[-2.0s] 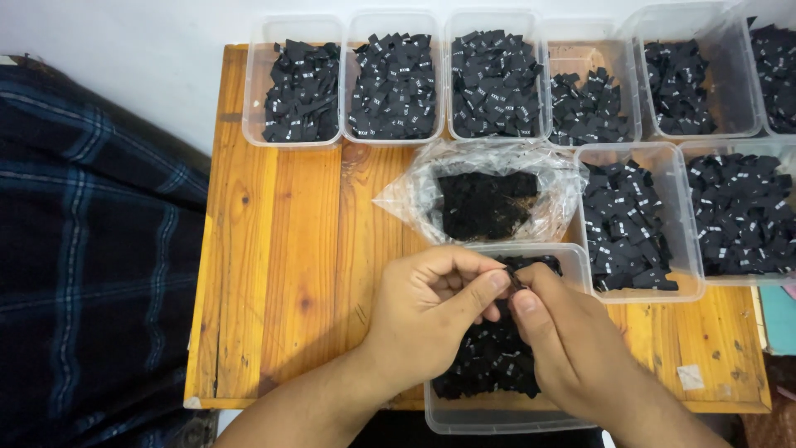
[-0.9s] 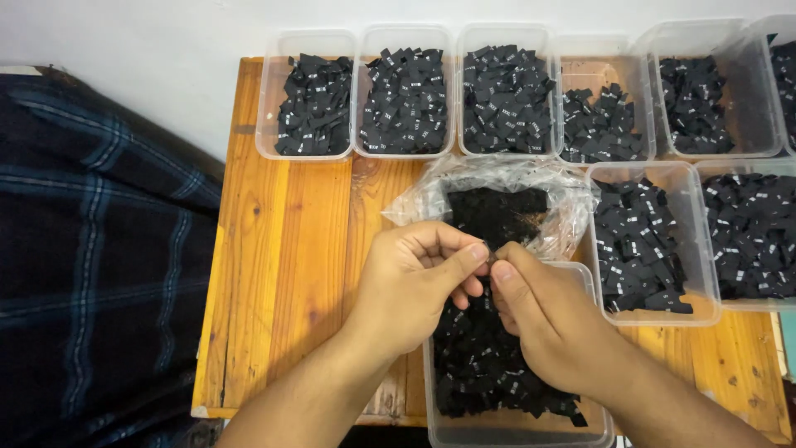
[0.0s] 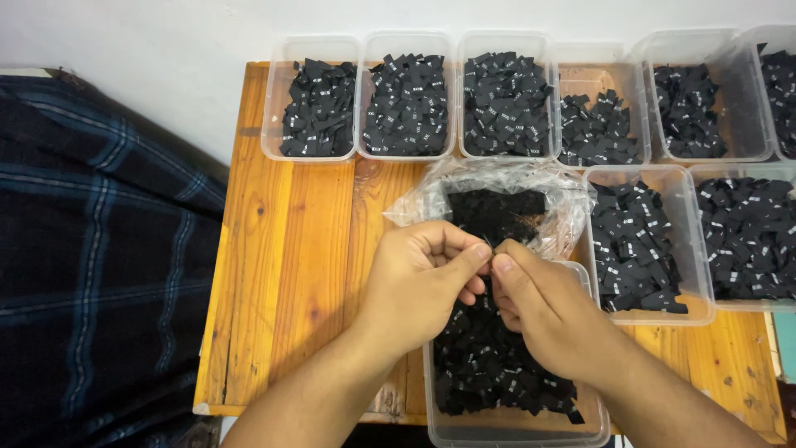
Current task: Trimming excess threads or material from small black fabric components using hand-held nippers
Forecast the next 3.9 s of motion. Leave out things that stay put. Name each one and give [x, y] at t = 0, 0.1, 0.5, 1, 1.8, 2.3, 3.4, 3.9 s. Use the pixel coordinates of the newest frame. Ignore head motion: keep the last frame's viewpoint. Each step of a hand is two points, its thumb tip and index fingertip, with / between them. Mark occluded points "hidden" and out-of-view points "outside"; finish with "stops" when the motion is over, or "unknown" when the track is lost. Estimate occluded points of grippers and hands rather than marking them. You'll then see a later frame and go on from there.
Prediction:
pink-handled thread nippers: [495, 254] [495, 254] [496, 252] [522, 251] [502, 262] stops
right hand: [501, 258]/[508, 299] [500, 257]/[508, 298] [501, 254]/[507, 296] [530, 249]/[514, 287] [508, 276]/[508, 289] stops

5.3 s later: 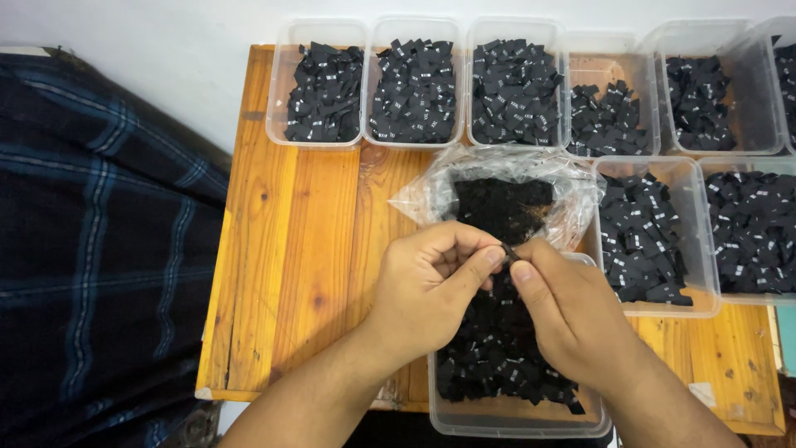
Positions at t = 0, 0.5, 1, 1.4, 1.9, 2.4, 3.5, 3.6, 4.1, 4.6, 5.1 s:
pink-handled thread nippers: [514, 256] [515, 258] [515, 259] [514, 259] [543, 254] [557, 265] [558, 270] [558, 270] [583, 266] stops
small black fabric label: [504, 246] [504, 248] [503, 249] [505, 251] [492, 237] [499, 240] [517, 258] [517, 258] [523, 267] [520, 257] [516, 258]
left hand: [498, 252]/[501, 255] [498, 253]/[500, 255] [499, 254]/[499, 258] [500, 255]/[500, 260] [493, 245]/[496, 227] [495, 250]/[504, 216] [507, 267]/[508, 220] [506, 267]/[506, 220] [518, 279]/[519, 236] [514, 266]/[517, 242] [502, 255]/[499, 226]
right hand: [520, 269]/[510, 279] [522, 267]/[508, 279] [521, 268]/[507, 279] [522, 267]/[514, 284] [538, 271]/[523, 261] [525, 269]/[529, 254] [520, 273]/[526, 277] [520, 274]/[525, 273] [532, 266]/[533, 264] [531, 262]/[530, 254] [529, 264]/[532, 267]

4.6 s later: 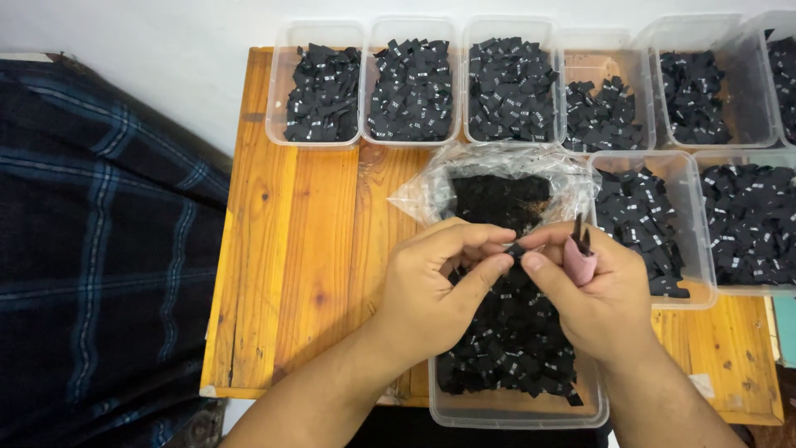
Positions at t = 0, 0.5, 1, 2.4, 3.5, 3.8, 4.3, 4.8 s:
pink-handled thread nippers: [580, 254] [574, 257] [575, 257] [581, 250] [524, 259] stops
small black fabric label: [515, 250] [512, 252] [503, 254] [503, 235] [502, 244] stops
left hand: [508, 258]/[512, 235] [497, 248]/[493, 220] [511, 263]/[509, 246] [496, 246]/[504, 229] [494, 248]/[499, 239] stops
right hand: [526, 256]/[525, 248] [525, 257]/[528, 261] [525, 256]/[528, 259] [550, 249]/[529, 236] [521, 267]/[511, 260] stops

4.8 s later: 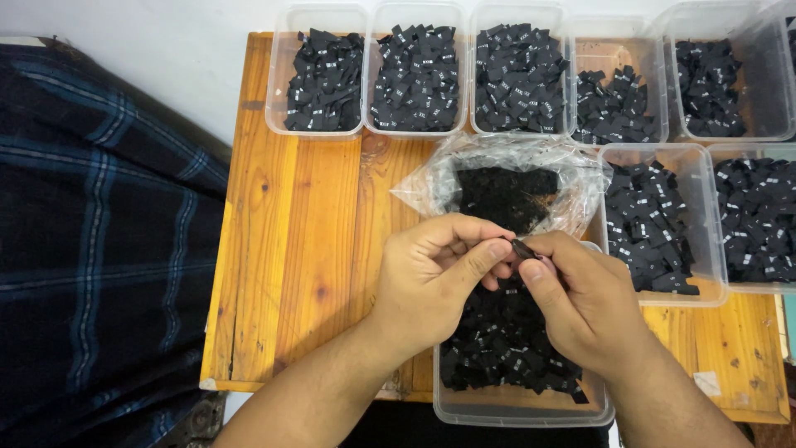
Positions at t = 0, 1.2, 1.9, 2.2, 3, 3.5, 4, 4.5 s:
pink-handled thread nippers: [532, 255] [536, 251] [532, 256] [531, 256] [577, 232] [583, 253] [595, 256] [597, 252]
small black fabric label: [511, 240] [507, 238] [514, 246] [514, 246] [499, 225] [514, 235] hidden hidden
left hand: [504, 246]/[509, 239] [507, 248]/[509, 237] [506, 248]/[514, 245] [508, 249]/[514, 249] [491, 240]/[508, 210] [505, 246]/[503, 219] [309, 120]/[308, 110] [369, 135]/[375, 129]
right hand: [531, 263]/[517, 257] [540, 258]/[526, 264] [531, 263]/[516, 260] [530, 263]/[515, 261] [570, 240]/[544, 237] [538, 247]/[534, 235] [549, 248]/[543, 236] [553, 245]/[545, 234]

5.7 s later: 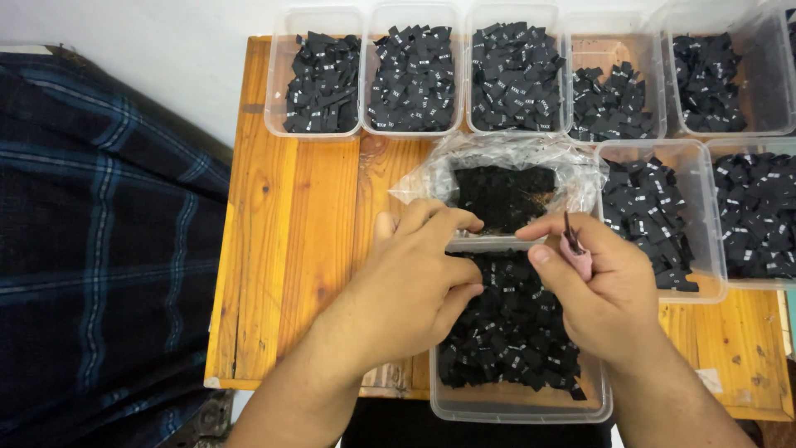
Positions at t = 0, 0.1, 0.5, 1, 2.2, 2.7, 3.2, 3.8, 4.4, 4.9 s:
pink-handled thread nippers: [575, 250] [571, 252] [567, 260] [574, 268] [582, 259] [558, 240] [516, 236] stops
small black fabric label: hidden hidden [480, 252] [490, 275] [519, 252] [508, 239] [495, 225] stops
left hand: [480, 288]/[461, 297] [481, 286]/[468, 292] [476, 256]/[471, 272] [489, 247]/[509, 237] [512, 256]/[522, 244] [501, 242]/[509, 239] [487, 229]/[492, 229] [488, 230]/[495, 234] stops
right hand: [537, 248]/[523, 238] [534, 251]/[520, 241] [515, 272]/[515, 252] [518, 266]/[521, 256] [530, 254]/[530, 252] [562, 249]/[523, 218] [523, 249]/[507, 236] [520, 252]/[506, 240] stops

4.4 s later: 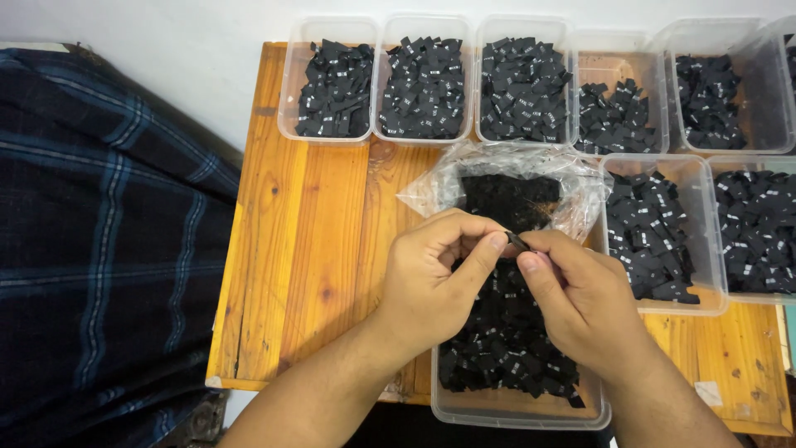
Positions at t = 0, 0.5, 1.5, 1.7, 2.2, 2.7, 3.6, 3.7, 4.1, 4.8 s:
pink-handled thread nippers: [522, 245] [522, 245] [524, 245] [523, 245] [564, 239] [570, 277] [574, 269] [573, 269] [581, 264] [523, 253]
small black fabric label: [507, 234] [507, 234] [511, 237] [511, 236] [500, 220] [517, 253] [508, 258] [509, 259] [525, 257] [492, 232]
left hand: [501, 237]/[507, 241] [500, 236]/[506, 240] [502, 239]/[509, 243] [503, 239]/[508, 243] [493, 234]/[504, 207] [510, 255]/[513, 229] [518, 275]/[531, 245] [522, 274]/[528, 249] [522, 263]/[527, 248] [488, 234]/[489, 237]
right hand: [528, 259]/[514, 248] [530, 259]/[517, 249] [529, 258]/[516, 253] [530, 257]/[515, 253] [548, 252]/[533, 239] [514, 282]/[522, 264] [531, 266]/[530, 261] [530, 265]/[530, 261] [537, 259]/[533, 254] [528, 262]/[504, 249]

